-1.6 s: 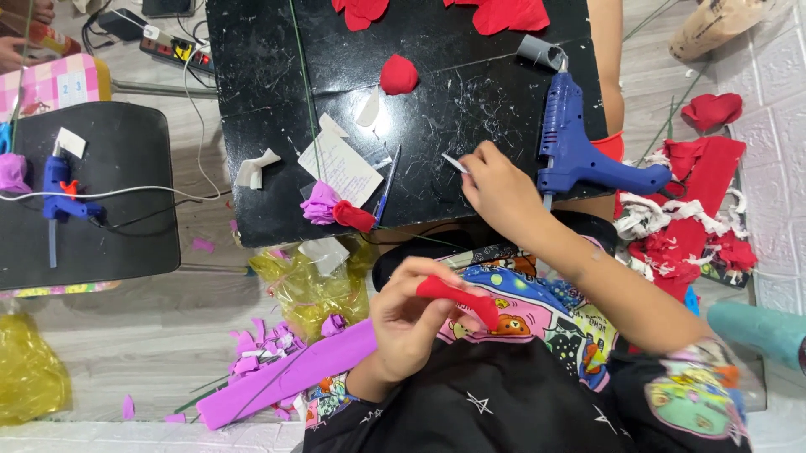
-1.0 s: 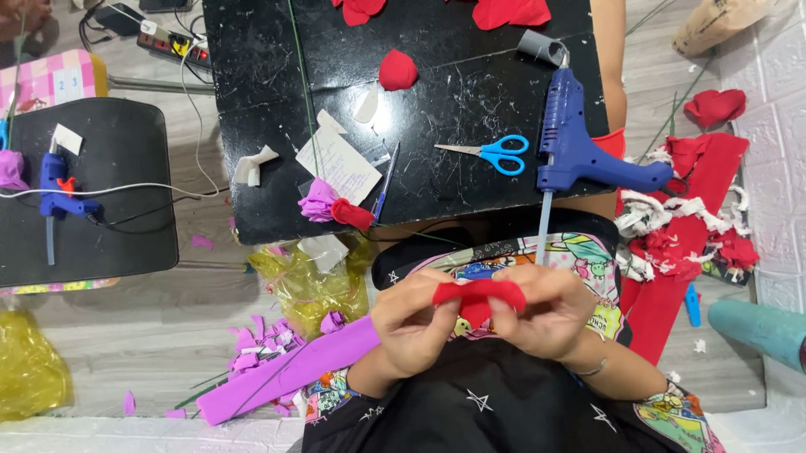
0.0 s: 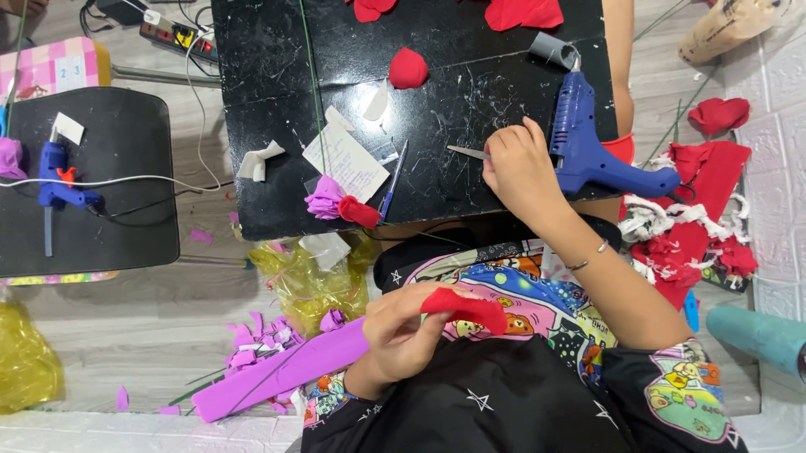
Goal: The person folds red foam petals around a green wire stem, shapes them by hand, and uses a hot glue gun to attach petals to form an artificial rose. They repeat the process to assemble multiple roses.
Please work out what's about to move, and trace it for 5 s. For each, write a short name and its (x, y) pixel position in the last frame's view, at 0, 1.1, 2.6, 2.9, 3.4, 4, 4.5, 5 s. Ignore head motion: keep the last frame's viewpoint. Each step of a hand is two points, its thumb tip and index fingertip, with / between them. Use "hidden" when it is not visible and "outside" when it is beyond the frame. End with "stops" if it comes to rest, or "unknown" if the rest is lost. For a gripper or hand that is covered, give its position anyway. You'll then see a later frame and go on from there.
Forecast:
blue-handled scissors: (479, 155) (553, 298) (559, 291) (571, 274) (563, 268) (513, 282) (534, 309) (523, 289)
red petal: (463, 308) (466, 307) (474, 316) (473, 308) (464, 303) (440, 285) (441, 292) (431, 287)
left hand: (443, 308)/(452, 297) (447, 305)/(472, 300) (463, 319)/(473, 309) (455, 311)/(470, 305) (447, 303)/(456, 294) (432, 291)/(432, 278) (429, 297)/(434, 289) (429, 288)/(441, 280)
right hand: (488, 159)/(489, 153) (495, 307)/(497, 305) (487, 306)/(532, 315) (508, 271)/(527, 295) (516, 272)/(523, 273) (500, 294)/(487, 266) (492, 322)/(463, 282) (514, 302)/(489, 292)

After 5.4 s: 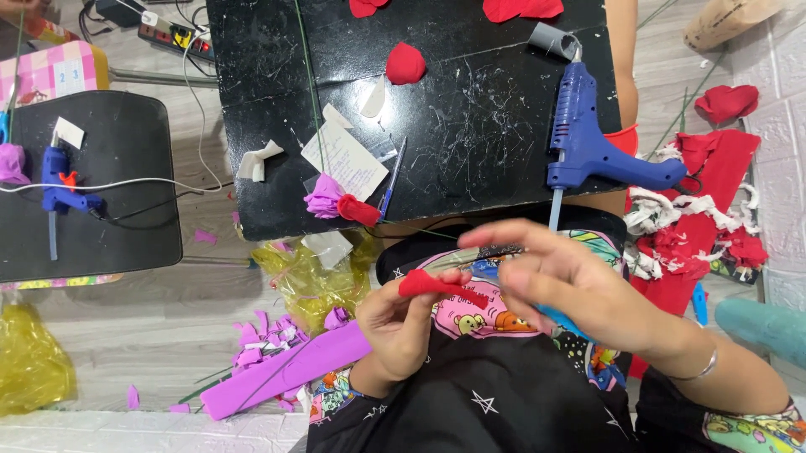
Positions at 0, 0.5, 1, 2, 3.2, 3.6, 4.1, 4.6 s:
blue-handled scissors: (544, 310) (526, 281) (564, 297) (542, 273) (546, 263) (513, 283) (453, 161) (474, 145)
red petal: (441, 287) (446, 285) (451, 278) (455, 284) (473, 309) (474, 320) (454, 288) (459, 270)
left hand: (428, 291)/(443, 281) (436, 291)/(443, 276) (443, 280)/(462, 278) (448, 290)/(460, 278) (453, 313)/(467, 302) (443, 309)/(462, 304) (428, 292)/(438, 280) (446, 284)/(433, 272)
right hand: (508, 275)/(465, 246) (496, 283)/(488, 266) (520, 254)/(521, 269) (492, 286)/(498, 272) (475, 274)/(511, 292) (457, 300)/(505, 318) (460, 174)/(454, 159) (466, 287)/(491, 273)

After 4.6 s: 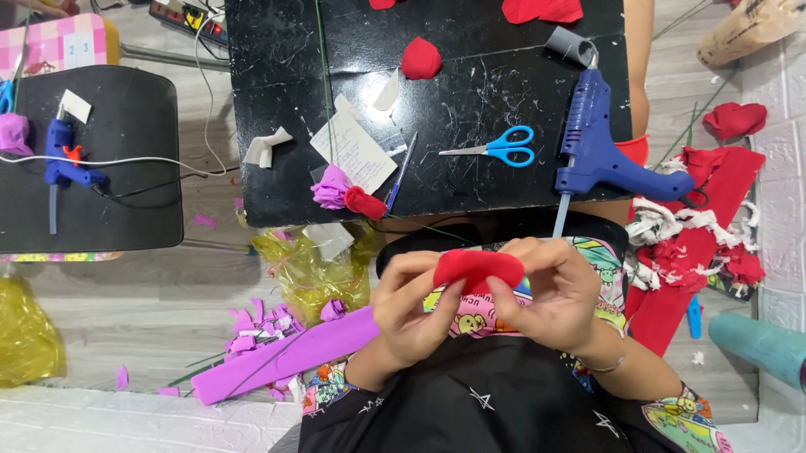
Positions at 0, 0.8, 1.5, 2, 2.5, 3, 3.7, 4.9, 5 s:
red petal: (477, 269) (471, 281) (284, 259) (283, 244) (409, 213) (480, 270) (492, 265) (517, 308) (515, 310)
red rose on green wire stem: (365, 203) (365, 203) (365, 203) (355, 201) (496, 247) (522, 285) (544, 280) (557, 320) (557, 323)
left hand: (463, 282)/(452, 269) (462, 283)/(460, 275) (277, 263)/(285, 258) (280, 252)/(271, 246) (405, 238)/(396, 236) (469, 319)/(462, 273) (482, 279)/(487, 247) (497, 339)/(517, 289) (495, 343)/(515, 296)
right hand: (483, 287)/(510, 274) (482, 292)/(491, 276) (404, 230)/(400, 209) (386, 218)/(388, 212) (479, 261)/(481, 258) (504, 283)/(509, 283) (504, 284)/(514, 278) (514, 324)/(521, 297) (510, 326)/(519, 299)

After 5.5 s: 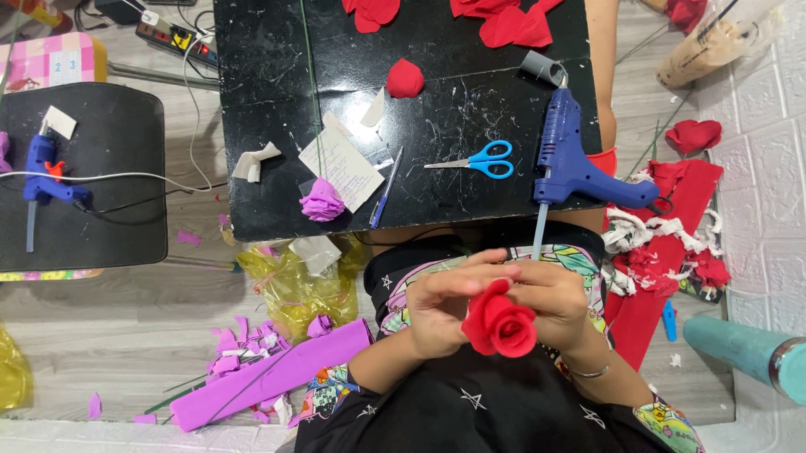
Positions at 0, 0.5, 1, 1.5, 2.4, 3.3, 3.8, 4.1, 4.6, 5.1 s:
red petal: (481, 313) (471, 302) (489, 310) (526, 333) (515, 324) (508, 309) (503, 307) (501, 314) (521, 352) (521, 350)
red rose on green wire stem: (511, 331) (500, 324) (519, 318) (559, 345) (546, 327) (537, 312) (534, 311) (531, 317) (562, 370) (563, 371)
left hand: (483, 337)/(482, 295) (484, 319)/(483, 270) (520, 332)/(491, 303) (550, 340)/(519, 325) (531, 360)/(512, 301) (527, 328)/(511, 289) (532, 332)/(510, 289) (517, 339)/(513, 290) (516, 363)/(534, 327) (515, 354)/(532, 317)
right hand: (488, 315)/(492, 299) (487, 296)/(492, 294) (499, 302)/(497, 297) (543, 301)/(531, 302) (524, 304)/(520, 300) (523, 305)/(517, 297) (520, 305)/(517, 298) (550, 306)/(536, 285) (531, 338)/(542, 335) (525, 353)/(528, 355)

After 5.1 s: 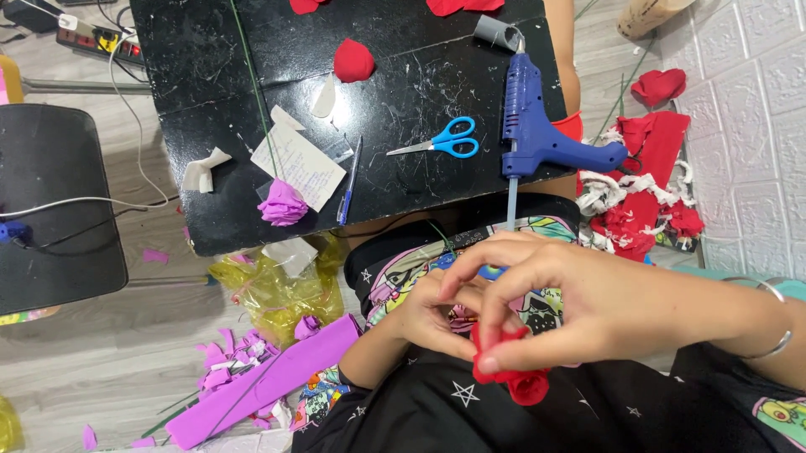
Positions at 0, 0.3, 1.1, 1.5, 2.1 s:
red petal: (486, 354) (479, 353) (409, 279) (414, 279) (425, 277)
red rose on green wire stem: (525, 381) (515, 366) (439, 273) (442, 279) (453, 279)
left hand: (485, 352)/(498, 312) (481, 345)/(494, 305) (446, 281)/(412, 251) (451, 290)/(416, 246) (453, 306)/(424, 250)
right hand: (483, 368)/(489, 365) (465, 349)/(466, 346) (426, 324)/(467, 250) (422, 323)/(469, 269) (425, 321)/(475, 264)

